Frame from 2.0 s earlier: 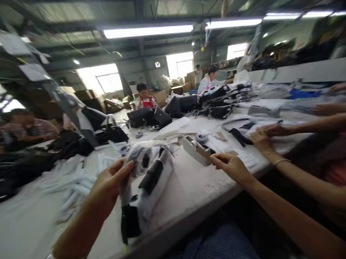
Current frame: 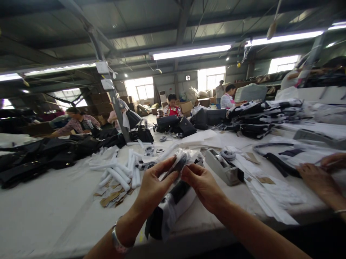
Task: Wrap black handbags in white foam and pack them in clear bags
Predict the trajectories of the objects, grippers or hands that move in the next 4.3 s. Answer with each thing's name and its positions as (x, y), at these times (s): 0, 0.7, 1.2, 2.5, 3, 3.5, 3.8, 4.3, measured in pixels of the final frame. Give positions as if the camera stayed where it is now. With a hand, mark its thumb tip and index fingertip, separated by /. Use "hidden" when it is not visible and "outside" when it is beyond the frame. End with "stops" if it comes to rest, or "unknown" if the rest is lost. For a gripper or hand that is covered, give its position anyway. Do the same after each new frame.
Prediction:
black handbag wrapped in white foam: (175, 199) (179, 196) (182, 196) stops
left hand: (179, 172)/(176, 157) (179, 171)/(177, 158) (175, 171)/(177, 161) (176, 170)/(167, 159) (177, 168)/(168, 159) (177, 167)/(167, 157) (178, 167)/(168, 157) (179, 168)/(170, 158)
right hand: (184, 168)/(179, 165) (182, 164)/(181, 168) (178, 167)/(178, 169) (212, 160)/(210, 159) (226, 156)/(227, 162) (236, 174)/(239, 177) (233, 172)/(237, 177) (227, 173)/(226, 174)

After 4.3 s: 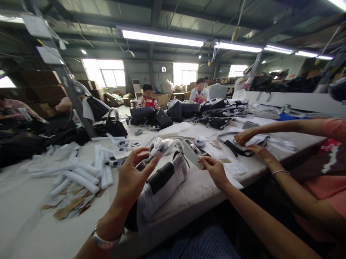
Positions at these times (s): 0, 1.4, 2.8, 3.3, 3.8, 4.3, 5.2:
brown paper hang tag: hidden hidden hidden hidden (47, 195) (80, 190) (168, 177)
left hand: (158, 158)/(148, 149) (161, 165)/(155, 157) (93, 177)/(93, 172) (67, 198)/(61, 199) (47, 183)/(46, 184) (94, 147)/(98, 142) (160, 142)/(161, 135)
right hand: (200, 159)/(199, 159) (166, 164)/(160, 159) (161, 155)/(162, 156) unknown

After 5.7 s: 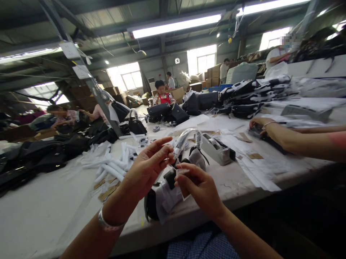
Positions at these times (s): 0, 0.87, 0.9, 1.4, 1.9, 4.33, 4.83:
black handbag wrapped in white foam: (172, 186) (165, 183) (165, 183) (163, 185) (163, 185) (198, 132) hidden
brown paper hang tag: (183, 184) (173, 184) (173, 184) (165, 188) (152, 174) hidden hidden
left hand: (171, 148)/(171, 139) (161, 176)/(161, 174) (160, 174)/(161, 174) (142, 173)/(146, 166) (143, 172)/(153, 167) unknown
right hand: (179, 175)/(176, 165) (166, 173)/(164, 172) (166, 173)/(164, 171) (169, 192)/(163, 183) (156, 173)/(153, 174) (215, 147)/(205, 147) (216, 99)/(215, 103)

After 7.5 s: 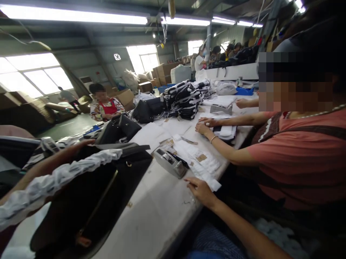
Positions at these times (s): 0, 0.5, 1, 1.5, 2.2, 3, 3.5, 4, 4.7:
black handbag with gold clasp: hidden (122, 249) (109, 219) stops
white foam strip: hidden hidden hidden (197, 163) (197, 163) (197, 163) (197, 163) (194, 162) (186, 169)
right hand: (187, 185)/(182, 180) (152, 224)/(155, 204) (152, 197)/(150, 194) (202, 157)/(196, 153) (195, 151)/(192, 151) (181, 150)/(179, 146) (189, 155)/(190, 151) (188, 134)/(188, 131) (186, 158)/(178, 152)

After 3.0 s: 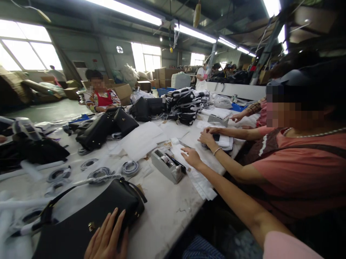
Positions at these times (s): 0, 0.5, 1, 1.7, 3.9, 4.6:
white foam strip: (194, 171) (195, 169) (195, 168) (206, 171) (162, 178) (170, 188)
left hand: (125, 231)/(122, 212) (125, 229)/(122, 210) (127, 227)/(124, 208) (172, 172)/(193, 174) unknown
right hand: (181, 154)/(179, 150) (187, 161)/(187, 156) (190, 139)/(190, 136) (202, 163)/(190, 155) (179, 192)/(171, 185) (198, 158)/(199, 155)

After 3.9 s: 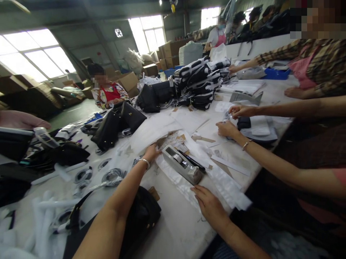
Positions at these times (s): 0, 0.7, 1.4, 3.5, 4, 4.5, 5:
black handbag with gold clasp: (127, 224) (127, 224) (127, 224) outside outside outside (146, 245)
white foam strip: (176, 180) (187, 193) stops
right hand: (198, 197)/(189, 189) (220, 153)/(221, 149) (205, 178)/(205, 167) outside outside/(181, 251) outside (153, 234)/(155, 220)

